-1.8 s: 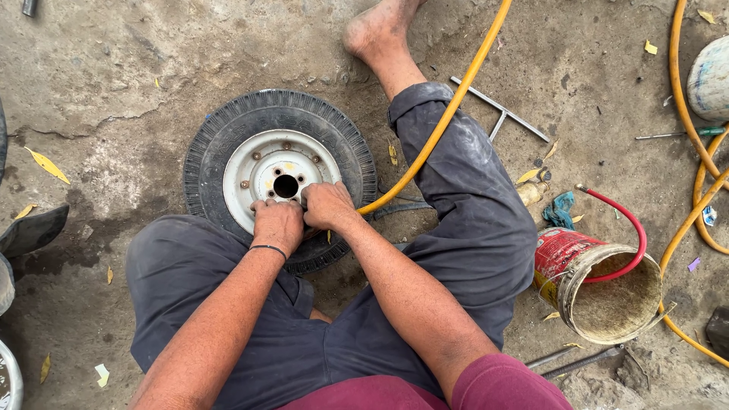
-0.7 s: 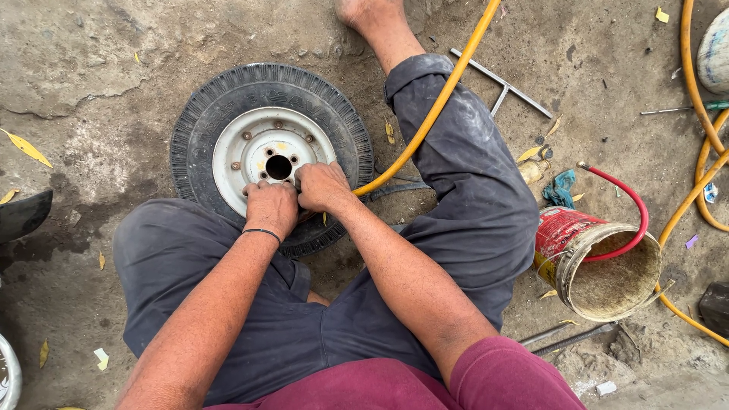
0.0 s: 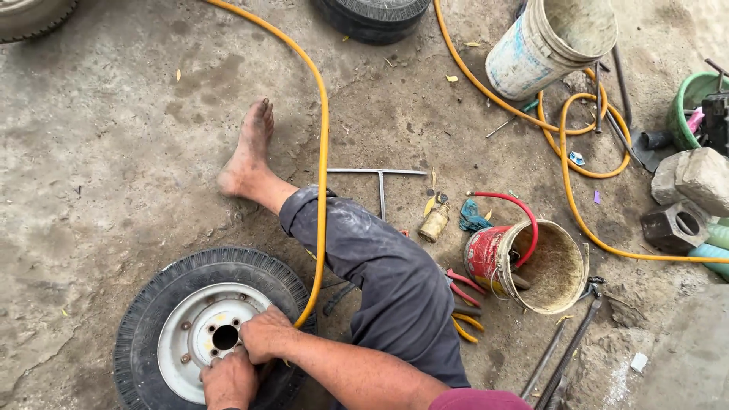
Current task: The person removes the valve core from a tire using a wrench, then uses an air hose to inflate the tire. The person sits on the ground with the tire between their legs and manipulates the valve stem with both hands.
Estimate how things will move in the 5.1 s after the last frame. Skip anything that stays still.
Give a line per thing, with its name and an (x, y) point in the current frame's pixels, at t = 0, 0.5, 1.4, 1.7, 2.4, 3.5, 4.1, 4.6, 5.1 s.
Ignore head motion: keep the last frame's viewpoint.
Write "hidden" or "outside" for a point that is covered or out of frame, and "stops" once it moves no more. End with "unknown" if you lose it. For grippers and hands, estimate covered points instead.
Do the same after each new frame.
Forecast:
yellow air hose: (322, 194) (322, 198) (322, 205) (324, 202) (325, 201) (326, 212) (328, 201) stops

